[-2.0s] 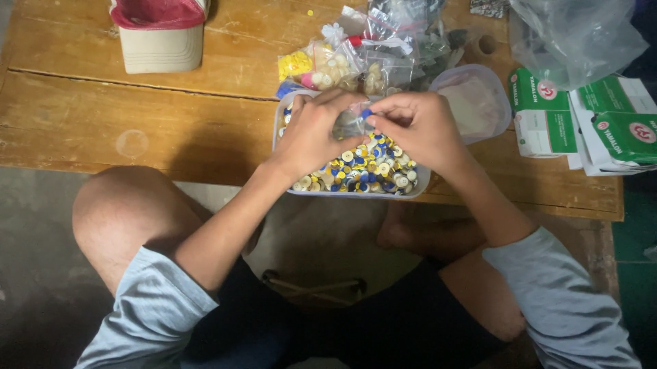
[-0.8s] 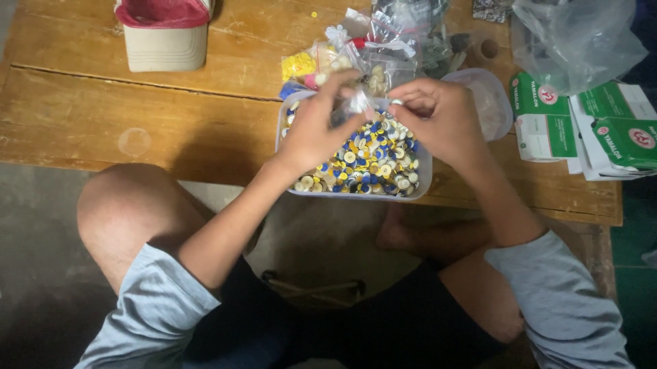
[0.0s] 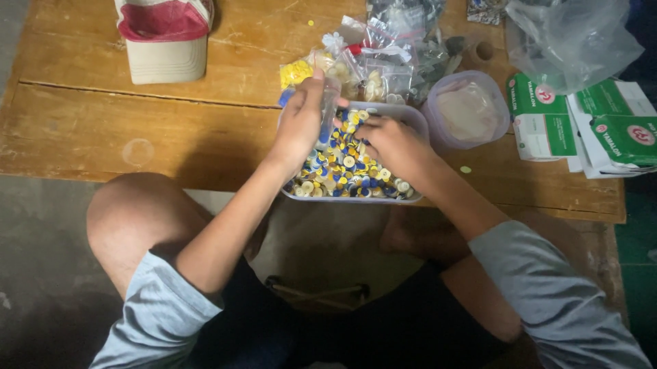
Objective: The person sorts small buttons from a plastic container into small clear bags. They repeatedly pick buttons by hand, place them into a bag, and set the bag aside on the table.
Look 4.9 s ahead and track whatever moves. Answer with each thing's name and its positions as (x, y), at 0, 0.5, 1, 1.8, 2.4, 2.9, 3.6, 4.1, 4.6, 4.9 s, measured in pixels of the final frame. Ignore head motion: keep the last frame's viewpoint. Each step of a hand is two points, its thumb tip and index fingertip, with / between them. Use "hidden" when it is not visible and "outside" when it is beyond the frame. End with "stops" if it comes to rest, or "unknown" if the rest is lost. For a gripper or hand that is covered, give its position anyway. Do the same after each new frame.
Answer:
small clear plastic bag: (327, 111) (340, 121) (354, 125) (354, 121) (332, 107) (333, 110) (330, 109) (337, 112) (346, 118) (348, 118)
blue button: hidden hidden hidden hidden hidden hidden (365, 123) (376, 110) (375, 109) (368, 112)
left hand: (317, 73)/(344, 89) (336, 94)/(352, 112) (372, 123)/(380, 120) (377, 141)/(371, 115) (349, 100)/(340, 88) (356, 102)/(336, 98) (336, 86)/(342, 96) (357, 96)/(352, 106) (359, 132)/(357, 95) (358, 134)/(363, 93)
right hand: (370, 145)/(356, 140) (370, 130)/(365, 128) (380, 114)/(376, 107) (363, 119)/(357, 115) (363, 149)/(365, 135) (359, 149)/(355, 145) (368, 135)/(359, 128) (374, 120)/(364, 113) (379, 117)/(370, 107) (373, 113)/(363, 104)

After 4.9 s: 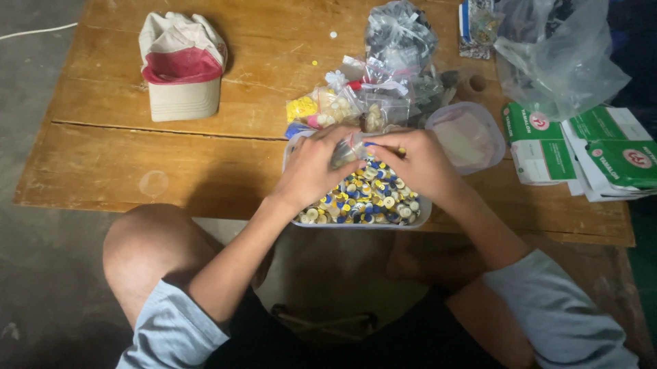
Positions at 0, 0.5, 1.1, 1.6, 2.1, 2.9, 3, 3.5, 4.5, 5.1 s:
small clear plastic bag: (349, 151) (349, 154) (343, 138) (332, 132) (339, 136) (349, 131) (351, 132) (343, 138) (347, 152) (359, 162)
left hand: (359, 164)/(362, 128) (365, 170)/(364, 137) (344, 123)/(346, 120) (323, 108)/(339, 122) (335, 116)/(343, 132) (343, 118)/(350, 128) (348, 121)/(353, 130) (360, 129)/(356, 135) (346, 159)/(346, 150) (357, 178)/(356, 161)
right hand: (373, 146)/(363, 137) (370, 147)/(359, 140) (378, 157)/(368, 148) (380, 170)/(377, 162) (382, 167)/(382, 168) (370, 161)/(371, 164) (368, 161)/(361, 162) (361, 168)/(355, 162) (360, 175)/(356, 170) (361, 175)/(361, 172)

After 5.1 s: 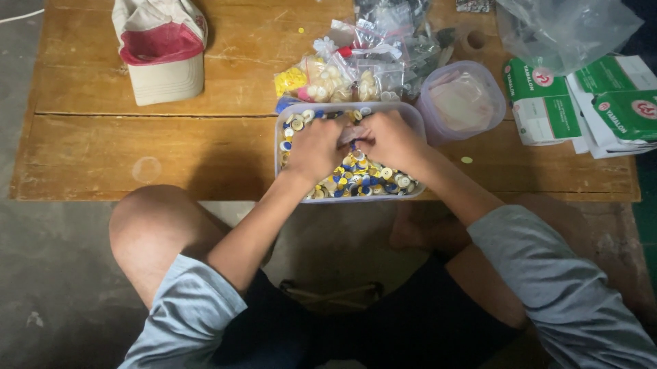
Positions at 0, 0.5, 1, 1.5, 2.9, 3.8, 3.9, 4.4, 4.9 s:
small clear plastic bag: (352, 133) (341, 124) (335, 114) (337, 111) (341, 116) (346, 120) (346, 120) (342, 114) (353, 121)
blue button: hidden (351, 133) (354, 108) (356, 100) hidden hidden hidden hidden hidden
blue button: hidden hidden hidden hidden hidden hidden hidden (370, 130) (382, 114)
left hand: (351, 150)/(349, 132) (346, 136)/(346, 128) (357, 115)/(353, 119) (366, 104)/(360, 112) (359, 111)/(342, 108) (367, 120)/(346, 111) (365, 122)/(346, 111) (366, 118)/(365, 97) (377, 129)/(380, 104)
right hand: (355, 147)/(355, 144) (360, 134)/(353, 132) (363, 113)/(356, 106) (364, 100)/(358, 91) (394, 151)/(391, 153) (387, 152)/(385, 151) (386, 149)/(385, 149) (372, 125)/(365, 117) (388, 123)/(383, 110)

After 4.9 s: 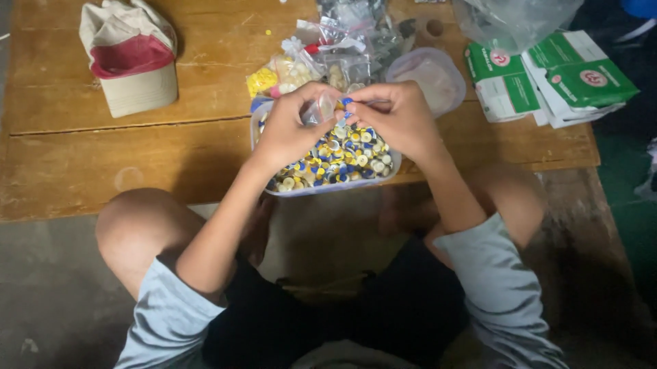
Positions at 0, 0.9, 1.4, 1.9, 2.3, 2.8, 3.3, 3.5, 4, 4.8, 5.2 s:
small clear plastic bag: (320, 110) (325, 92) (324, 95) (311, 85) (306, 102) (309, 108) (314, 117) (320, 126) (346, 101) (327, 120) (327, 126)
blue button: (347, 101) (348, 74) (337, 86) hidden hidden hidden hidden hidden hidden hidden hidden
blue button: hidden hidden hidden hidden hidden hidden hidden (360, 105) (362, 108) (341, 112) (334, 118)
left hand: (343, 115)/(343, 92) (325, 108)/(337, 87) (344, 103)/(335, 92) (337, 91)/(323, 77) (327, 97)/(325, 92) (324, 109)/(312, 88) (333, 134)/(318, 102) (338, 143)/(328, 109) (349, 127)/(344, 90) (339, 142)/(332, 106) (344, 142)/(337, 109)
right hand: (353, 109)/(347, 97) (348, 80)/(345, 70) (344, 86)/(334, 70) (347, 104)/(336, 97) (364, 120)/(356, 115) (357, 126)/(355, 118) (356, 122)/(354, 117) (359, 108)/(360, 97) (359, 116)/(358, 106) (346, 117)/(342, 104) (342, 118)/(334, 108)

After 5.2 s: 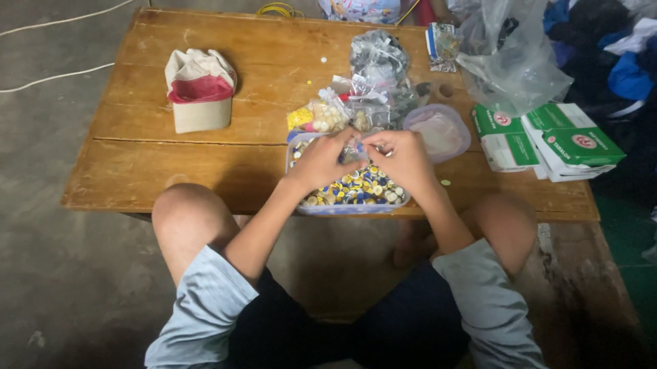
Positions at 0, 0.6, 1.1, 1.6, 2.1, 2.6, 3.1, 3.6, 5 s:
small clear plastic bag: (353, 153) (334, 147) (332, 138) (328, 133) (333, 139) (338, 141) (348, 149) (329, 121) (346, 136)
left hand: (366, 167)/(362, 140) (349, 158)/(339, 142) (349, 146)/(343, 135) (338, 123)/(337, 135) (345, 133)/(340, 138) (353, 144)/(345, 130) (360, 163)/(354, 135) (346, 122)/(336, 109) (349, 151)/(353, 137)
right hand: (366, 147)/(361, 139) (352, 177)/(352, 173) (335, 201)/(345, 192) (348, 174)/(344, 162) (349, 171)/(347, 173) (364, 150)/(357, 141) (361, 146)/(358, 134) (361, 159)/(357, 158) (355, 153)/(353, 146)

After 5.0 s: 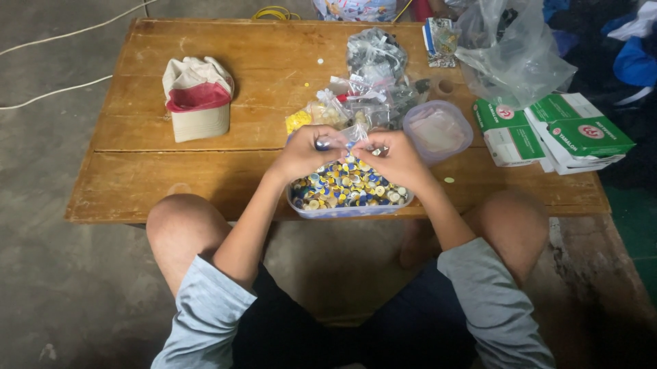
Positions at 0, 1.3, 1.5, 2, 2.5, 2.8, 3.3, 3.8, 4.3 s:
small clear plastic bag: (344, 138) (345, 143) (343, 145) (344, 156) (344, 152) (345, 158) (333, 137) (330, 131) (323, 136)
left hand: (347, 153)/(351, 139) (348, 160)/(354, 149) (344, 162)/(348, 151) (344, 166)/(342, 157) (346, 165)/(354, 143) (345, 166)/(357, 147) (344, 139)/(345, 135) (335, 124)/(340, 138) (339, 148)/(332, 145)
right hand: (353, 155)/(351, 148) (348, 160)/(350, 153) (350, 159)/(348, 152) (357, 162)/(353, 157) (355, 156)/(353, 154) (352, 164)/(350, 156) (372, 143)/(372, 136) (352, 168)/(350, 168) (364, 162)/(356, 164)

